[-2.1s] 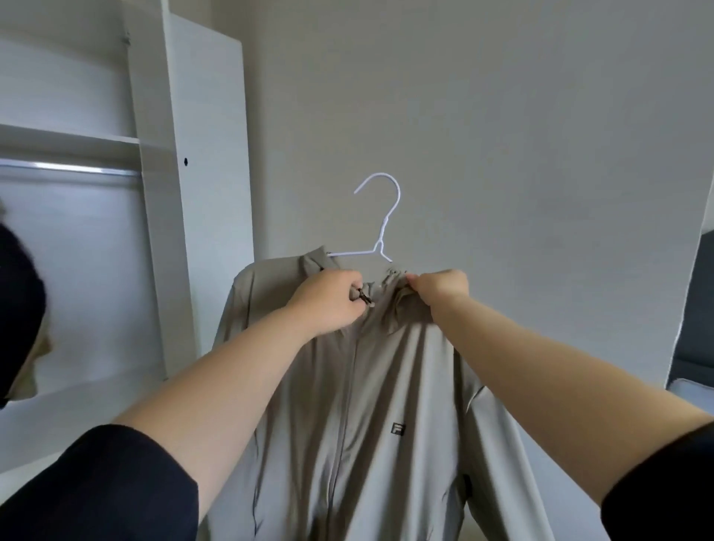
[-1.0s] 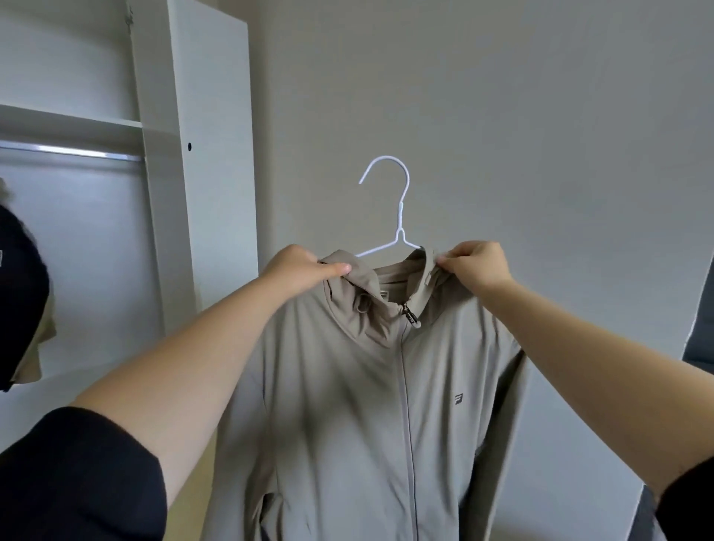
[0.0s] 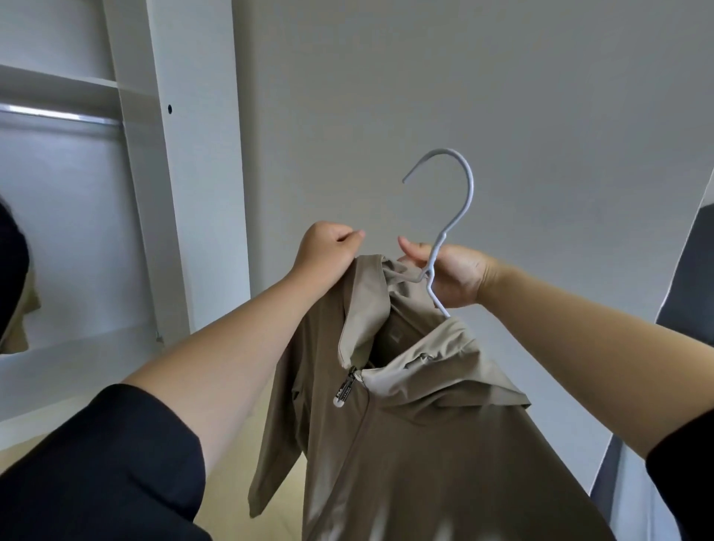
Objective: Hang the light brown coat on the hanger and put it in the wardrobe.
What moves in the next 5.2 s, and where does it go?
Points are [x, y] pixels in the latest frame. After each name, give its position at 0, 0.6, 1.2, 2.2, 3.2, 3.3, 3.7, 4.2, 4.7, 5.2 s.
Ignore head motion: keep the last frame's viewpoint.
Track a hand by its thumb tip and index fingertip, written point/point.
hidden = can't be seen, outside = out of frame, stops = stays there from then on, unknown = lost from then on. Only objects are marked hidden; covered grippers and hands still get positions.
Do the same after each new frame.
light brown hooded coat: [402, 446] [431, 452] [411, 457] [401, 456] [395, 432] [394, 436] [396, 444] [341, 443] [273, 353] [200, 175]
white wire hanger: [430, 270] [437, 286] [443, 291] [415, 287] [405, 252] [405, 258] [403, 235] [343, 260] [281, 247] [193, 114]
left hand: [359, 231]/[335, 246] [367, 252]/[345, 268] [366, 264]/[343, 274] [331, 278]/[319, 284] [310, 270]/[306, 285] [309, 270]/[305, 289] [363, 269]/[344, 271] [307, 281]/[297, 293] [259, 262]/[252, 266] [170, 126]/[173, 122]
right hand: [391, 246]/[389, 277] [442, 229]/[447, 235] [440, 248]/[450, 243] [429, 272]/[445, 257] [431, 253]/[445, 281] [424, 270]/[451, 292] [426, 253]/[455, 280] [371, 284]/[388, 303] [299, 263]/[310, 271] [208, 131]/[193, 128]

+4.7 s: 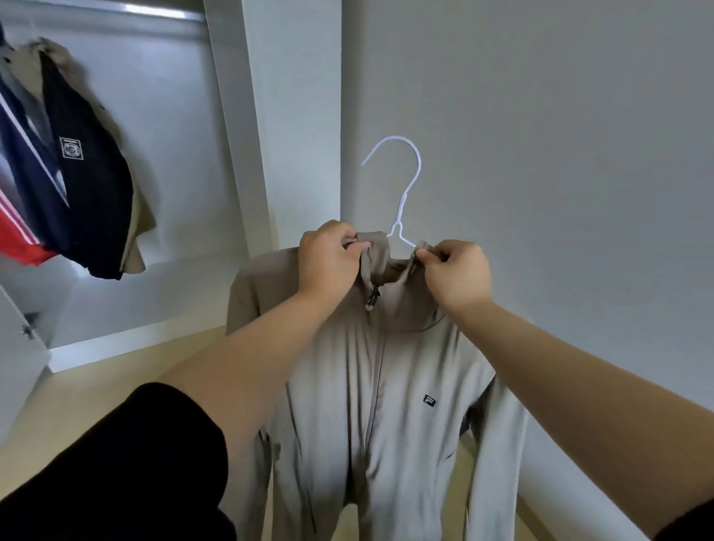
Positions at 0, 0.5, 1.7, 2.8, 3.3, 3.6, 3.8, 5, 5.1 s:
light brown hooded coat: [374, 390] [280, 107] [123, 126] [82, 97] [108, 116] [110, 117] [112, 107] [43, 17] [43, 17]
white wire hanger: [398, 222] outside outside outside [55, 0] outside outside outside hidden
left hand: [362, 241]/[352, 247] outside outside/[48, 20] [54, 29]/[61, 29] [72, 49]/[78, 62] [88, 64]/[91, 67] [86, 57]/[92, 55] outside outside
right hand: [422, 250]/[442, 272] [294, 1]/outside [96, 1]/[97, 18] [97, 29]/[96, 37] [122, 53]/[121, 56] [124, 54]/[123, 56] [125, 49]/[123, 49] outside outside

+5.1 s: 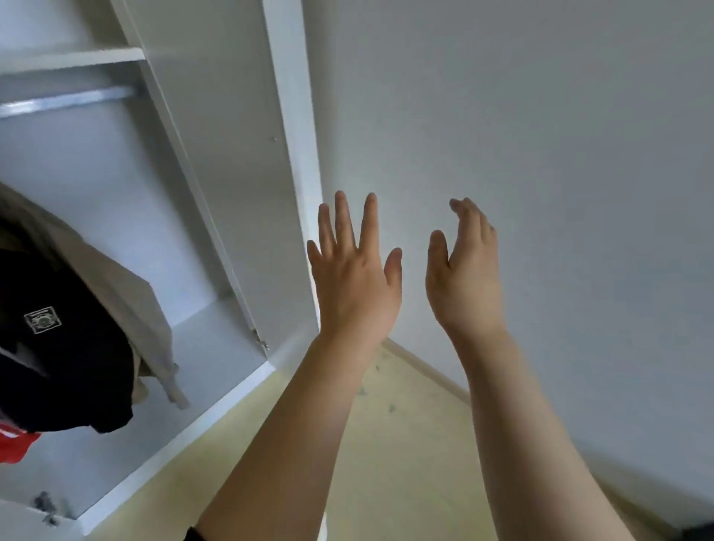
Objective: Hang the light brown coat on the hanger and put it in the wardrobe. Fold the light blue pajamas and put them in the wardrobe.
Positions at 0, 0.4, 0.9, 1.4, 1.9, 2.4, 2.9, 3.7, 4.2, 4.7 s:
left hand: [395, 245]/[365, 193] [682, 306]/[662, 241] outside outside [699, 440]/[699, 405] [673, 501]/[671, 470] outside outside outside outside
right hand: [441, 233]/[453, 203] outside outside outside outside [712, 510]/[700, 474] outside outside outside outside

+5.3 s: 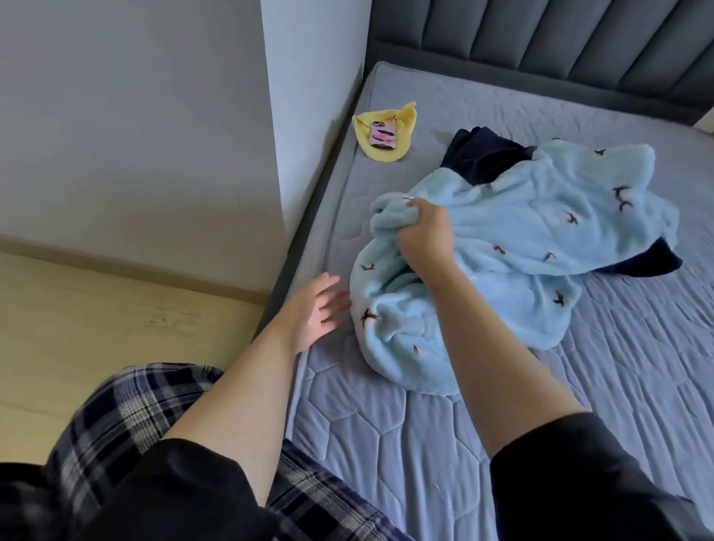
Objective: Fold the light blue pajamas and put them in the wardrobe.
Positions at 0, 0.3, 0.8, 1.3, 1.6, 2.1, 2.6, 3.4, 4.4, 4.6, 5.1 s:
light blue pajama top: [463, 273] [373, 281] [350, 274] [284, 261] [284, 295] [288, 292] [292, 285] [292, 290] [348, 286] [355, 287] [359, 296]
light blue pajama pants: hidden [586, 246] [586, 246] [586, 246] [586, 246] [448, 282] [441, 284] [447, 280] [583, 320] [598, 323] [580, 306]
left hand: [329, 276]/[343, 281] [246, 229]/[279, 220] [225, 223]/[246, 225] [204, 255]/[189, 267] [300, 251]/[278, 220] [325, 282]/[321, 257] [281, 238]/[247, 234] [303, 279]/[288, 244] [429, 308]/[441, 271] [437, 309]/[448, 273] [357, 275]/[367, 251]
right hand: [411, 230]/[396, 213] [338, 241]/[349, 207] [368, 217]/[363, 223] [331, 241]/[330, 236] [337, 286]/[331, 281] [434, 252]/[430, 262] [330, 282]/[315, 275] [377, 350]/[372, 281] [522, 349]/[511, 318] [564, 378]/[578, 340] [486, 279]/[486, 243]

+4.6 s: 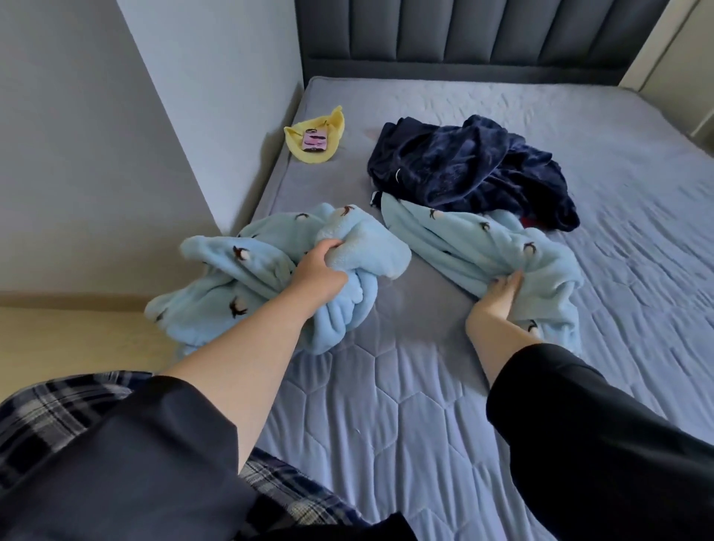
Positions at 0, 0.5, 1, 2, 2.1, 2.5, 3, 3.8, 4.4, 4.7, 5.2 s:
light blue pajama top: [284, 273] [282, 278] [256, 295] [269, 299] [286, 303] [279, 312] [282, 309] [257, 296] [254, 275] [252, 277] [228, 275]
light blue pajama pants: [508, 268] [487, 253] stops
left hand: [336, 272]/[344, 240] [253, 252]/[264, 231] [195, 272]/[194, 275] [156, 317]/[150, 321] [152, 308]/[119, 304] [220, 308]/[224, 293] [264, 276]/[247, 250] [172, 280]/[190, 278] [173, 290]/[171, 284] [240, 283]/[223, 248] [167, 271]/[171, 268]
right hand: [483, 322]/[493, 287] [372, 238]/[368, 207] [280, 279]/[277, 271] [345, 258]/[352, 261] [349, 270]/[357, 274] [264, 257]/[269, 251] [296, 252]/[318, 258] [286, 257]/[302, 268] [311, 218]/[332, 205] [295, 243]/[301, 245] [227, 244]/[266, 220]

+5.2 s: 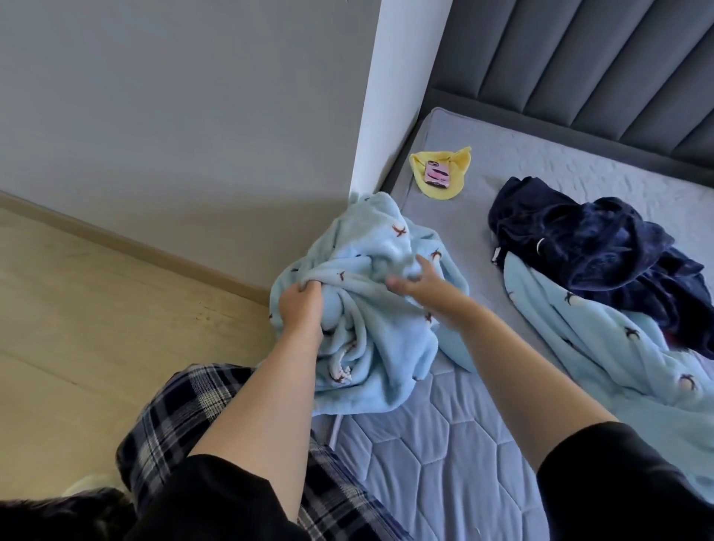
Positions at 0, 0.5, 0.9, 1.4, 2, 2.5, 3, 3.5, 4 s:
light blue pajama top: [368, 307] [383, 299] [382, 300] [384, 306] [389, 316] [403, 319] [394, 319] [395, 328] [398, 351]
left hand: [311, 284]/[318, 284] [336, 287]/[306, 281] [349, 305]/[330, 294] [332, 287]/[339, 293] [334, 263]/[336, 239] [361, 275]/[361, 292] [286, 273]/[281, 276] [322, 293]/[326, 277] [353, 331]/[354, 333]
right hand: [383, 277]/[412, 258] [498, 258]/[500, 245] [378, 323]/[378, 297] [438, 270]/[433, 279] [379, 284]/[387, 296] [453, 252]/[459, 231] [449, 320]/[444, 312] [379, 321]/[366, 304] [399, 229]/[405, 219]

